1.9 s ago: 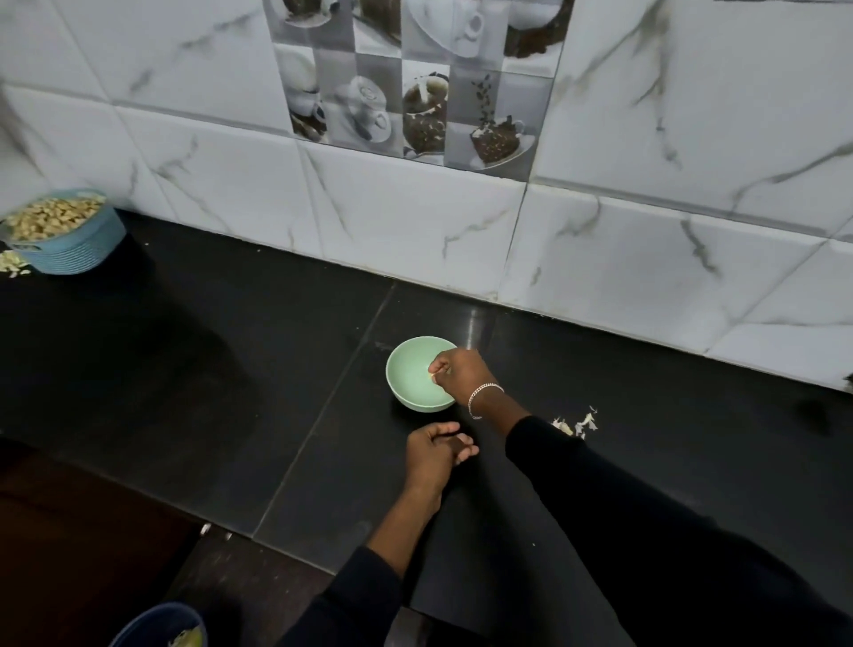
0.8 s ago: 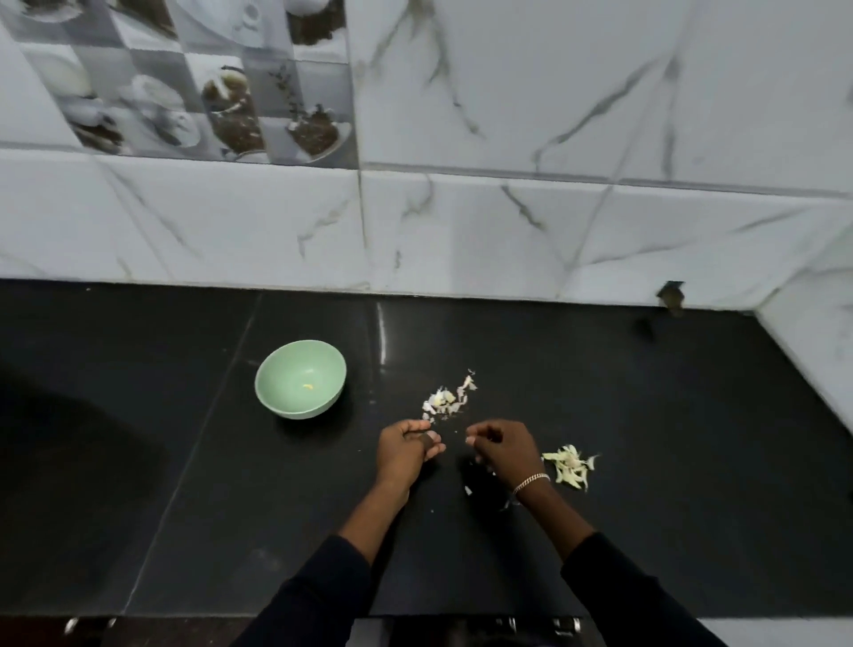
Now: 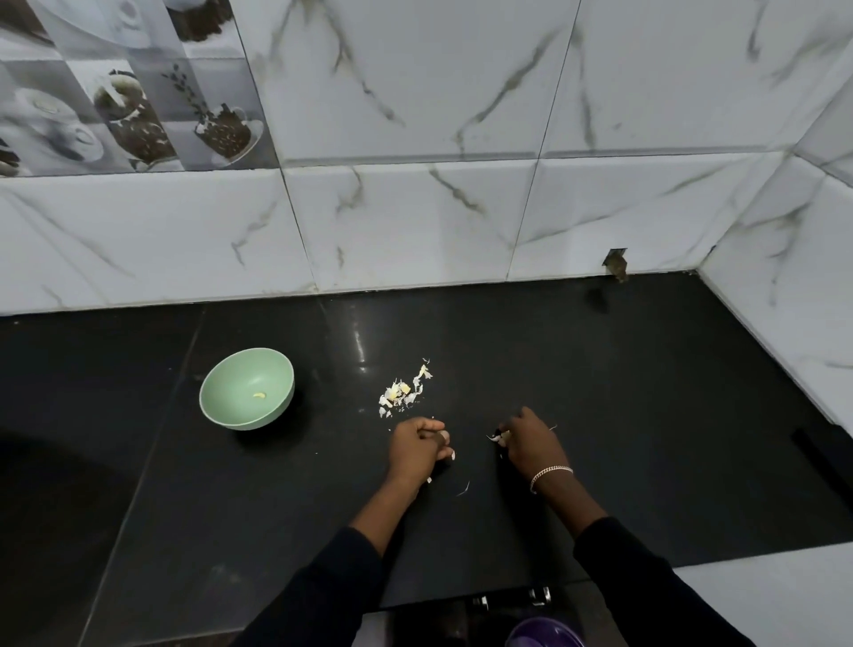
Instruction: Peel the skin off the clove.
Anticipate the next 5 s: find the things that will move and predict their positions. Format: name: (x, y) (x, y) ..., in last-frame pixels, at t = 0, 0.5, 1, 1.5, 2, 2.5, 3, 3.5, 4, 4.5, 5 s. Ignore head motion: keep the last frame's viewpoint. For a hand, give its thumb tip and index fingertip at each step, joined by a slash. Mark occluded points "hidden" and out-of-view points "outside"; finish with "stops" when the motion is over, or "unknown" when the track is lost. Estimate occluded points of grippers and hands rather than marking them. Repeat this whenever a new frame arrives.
slender garlic clove: (504, 434) (492, 423) (453, 448) (453, 448) (476, 446) (461, 425) (442, 428) stops
left hand: (441, 438)/(443, 433) (433, 437)/(435, 434) (449, 446)/(451, 447) (444, 435)/(446, 448) (462, 448)/(477, 449) (455, 422)/(456, 415) (434, 431)/(440, 432) (433, 442)/(439, 437) (433, 434)/(438, 424) (434, 439)/(429, 426) (438, 437)/(429, 429)
right hand: (506, 440)/(501, 435) (492, 423)/(495, 425) (454, 452)/(452, 452) (462, 452)/(454, 459) (499, 431)/(488, 440) (468, 430)/(468, 436) (450, 431)/(446, 440) (450, 425)/(451, 435) (467, 440)/(466, 443) (447, 431)/(447, 436) (445, 435)/(450, 439)

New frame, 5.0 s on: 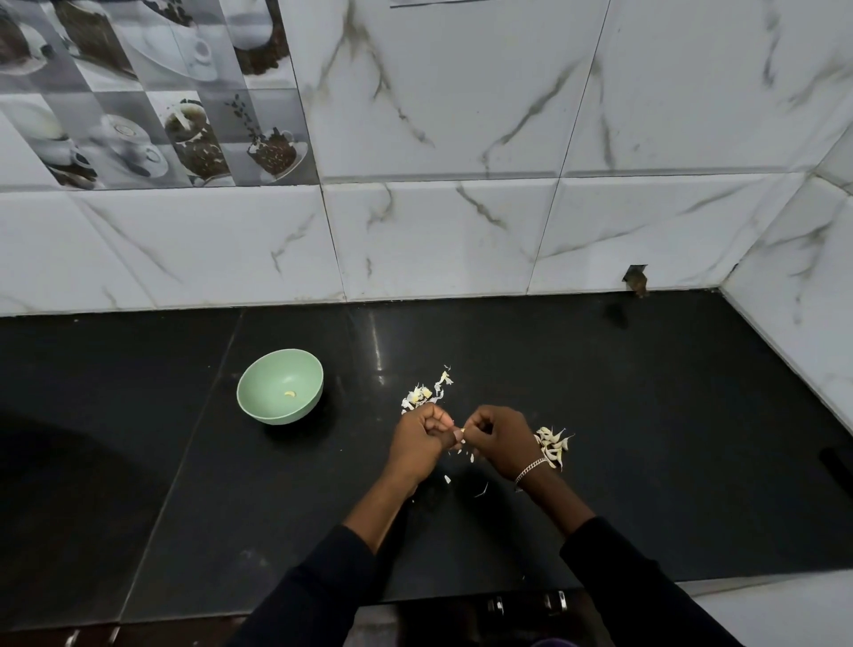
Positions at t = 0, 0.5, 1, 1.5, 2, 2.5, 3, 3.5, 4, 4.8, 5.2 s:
slender garlic clove: (461, 432) (456, 416) (458, 417) (462, 416) (462, 415) (464, 410) (464, 408) (463, 406) (462, 410) (463, 406) (456, 404)
left hand: (459, 437)/(450, 429) (452, 426)/(460, 411) (452, 422)/(457, 416) (455, 423)/(456, 418) (453, 422)/(458, 420) (461, 418)/(465, 410) (454, 412)/(461, 407) (459, 412)/(455, 401) (456, 419)/(459, 410) (461, 412)/(466, 403) (452, 408)/(454, 399)
right hand: (466, 435)/(471, 439) (468, 422)/(465, 428) (476, 432)/(477, 434) (464, 419)/(463, 423) (460, 418)/(466, 425) (468, 413)/(469, 421) (474, 407)/(473, 418) (477, 418)/(473, 419) (469, 410)/(466, 416) stops

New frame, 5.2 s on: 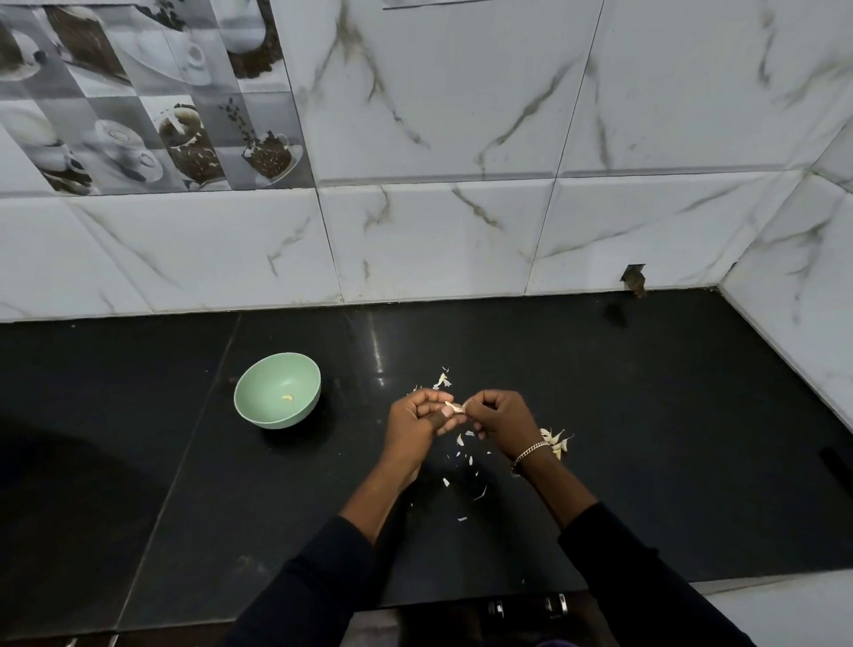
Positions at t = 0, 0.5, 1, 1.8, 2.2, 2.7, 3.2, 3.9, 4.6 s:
slender garlic clove: (454, 407) (452, 409) (463, 419) (462, 419) (463, 414) (461, 412) (464, 411) (458, 411) (456, 426)
left hand: (450, 411)/(452, 402) (450, 413)/(453, 401) (459, 423)/(465, 410) (460, 423)/(465, 408) (461, 419)/(464, 408) (460, 415)/(459, 404) (466, 420)/(463, 407) (454, 414)/(452, 406) (449, 431)/(452, 428)
right hand: (469, 407)/(466, 417) (476, 420)/(485, 437) (472, 421)/(468, 428) (471, 423)/(469, 430) (463, 423)/(468, 421) (463, 417)/(466, 414) (461, 421)/(473, 422) (477, 419)/(480, 424) (483, 436)/(474, 435)

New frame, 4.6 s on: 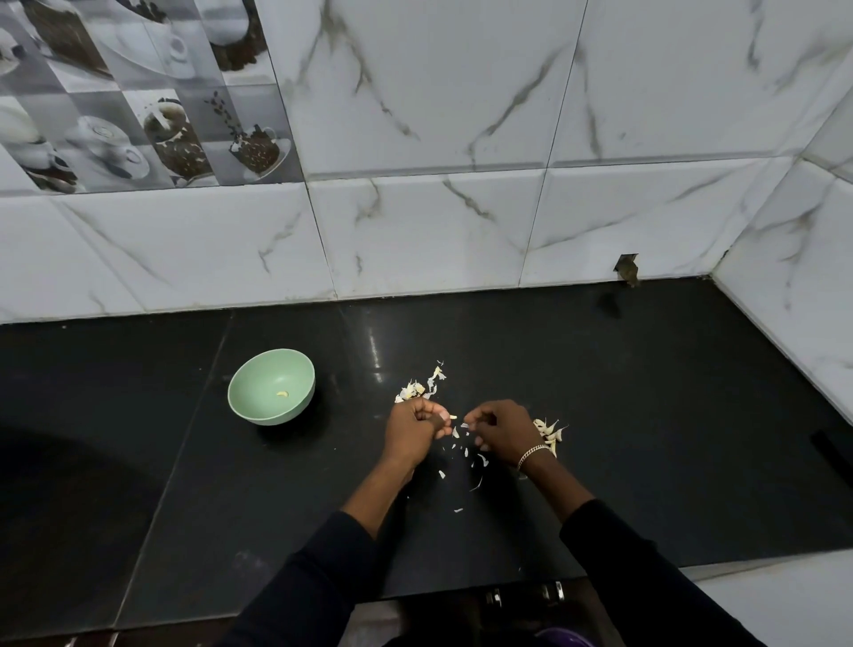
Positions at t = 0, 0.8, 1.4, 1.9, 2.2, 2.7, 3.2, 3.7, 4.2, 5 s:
slender garlic clove: (450, 418) (454, 421) (460, 418) (400, 374) (317, 368) (273, 379) (282, 393) stops
pale garlic clove: hidden hidden hidden hidden hidden hidden hidden hidden (530, 429) (486, 432)
left hand: (443, 423)/(446, 420) (444, 421)/(450, 422) (455, 421)/(450, 417) (418, 405)/(419, 409) (365, 411)/(368, 414) (302, 423)/(308, 427) (303, 422)/(307, 425) (374, 408)/(376, 410) (488, 413)/(490, 414) (479, 423)/(480, 426)
right hand: (478, 427)/(469, 427) (460, 426)/(467, 434) (461, 428)/(456, 418) (402, 378)/(398, 374) (319, 372)/(318, 370) (277, 376)/(272, 383) (285, 362)/(276, 369) (446, 376)/(447, 380) (533, 433)/(531, 430) (496, 435)/(497, 435)

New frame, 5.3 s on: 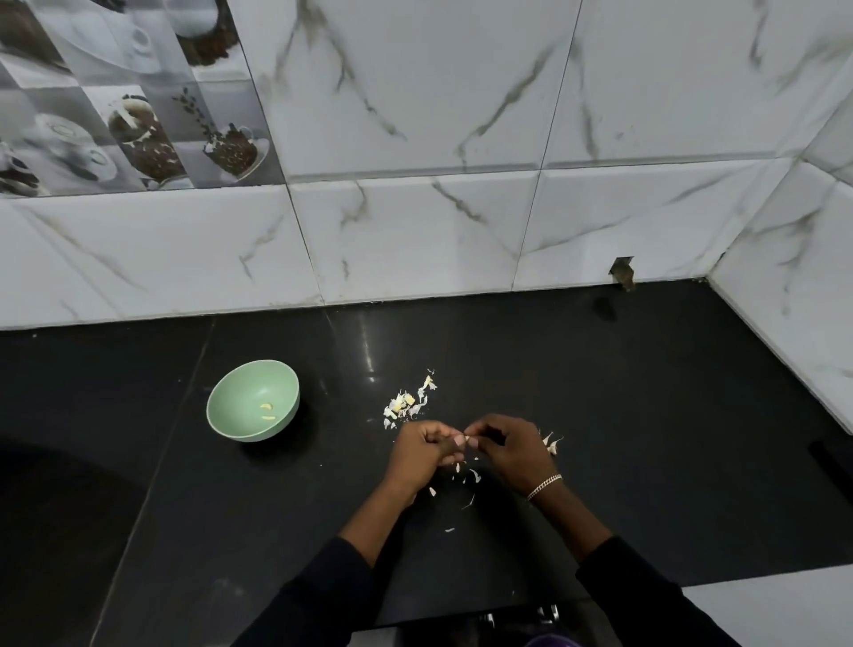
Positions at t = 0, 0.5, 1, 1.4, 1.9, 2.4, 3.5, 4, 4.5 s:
pale garlic clove: (464, 438) (450, 431) (450, 437) (450, 426) (453, 424) (445, 416) (455, 430) (454, 423) (453, 423)
left hand: (460, 442)/(461, 443) (435, 429)/(439, 437) (433, 433)/(439, 443) (440, 429)/(448, 439) (448, 433)/(451, 428) (445, 429)/(448, 419) (450, 438)/(450, 435) (448, 431)/(449, 427) (448, 425)/(452, 425)
right hand: (473, 442)/(469, 438) (458, 434)/(455, 439) (459, 435)/(456, 447) (460, 423)/(453, 436) (463, 421)/(456, 434) (460, 426)/(454, 439) (460, 430)/(457, 437) (461, 423)/(457, 434) (458, 422)/(456, 434)

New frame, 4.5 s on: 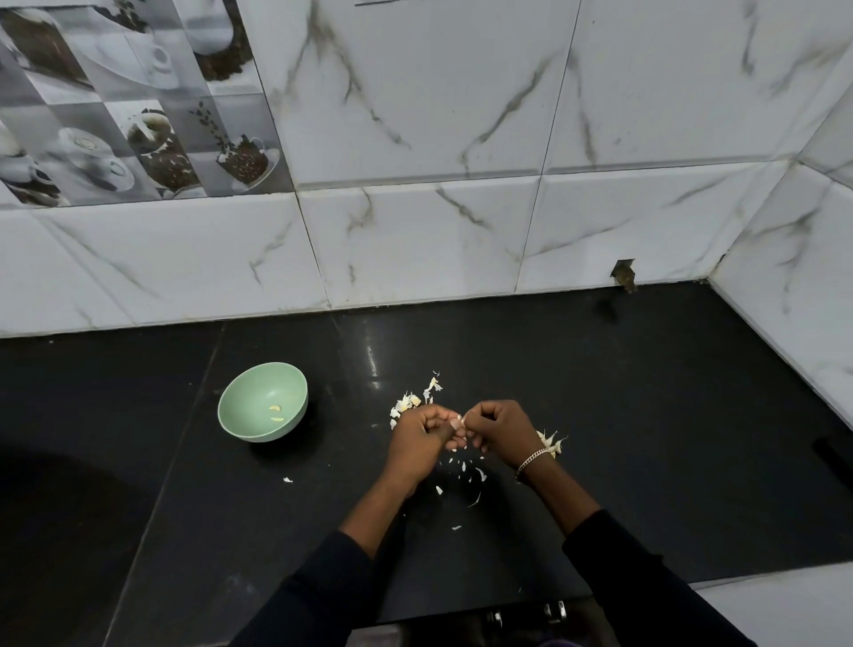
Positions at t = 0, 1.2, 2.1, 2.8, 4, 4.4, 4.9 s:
pale garlic clove: (460, 422) (453, 424) (460, 430) (464, 440) (456, 424) stops
left hand: (454, 423)/(458, 424) (450, 430)/(457, 428) (456, 433)/(462, 432) (456, 438)/(462, 444) (453, 430)/(453, 424) (452, 431)/(454, 431) (454, 436)/(461, 431)
right hand: (464, 419)/(463, 432) (477, 432)/(481, 450) (467, 436)/(464, 444) (468, 443)/(469, 455) (472, 427)/(475, 449) (465, 424)/(460, 421) (471, 429)/(467, 428)

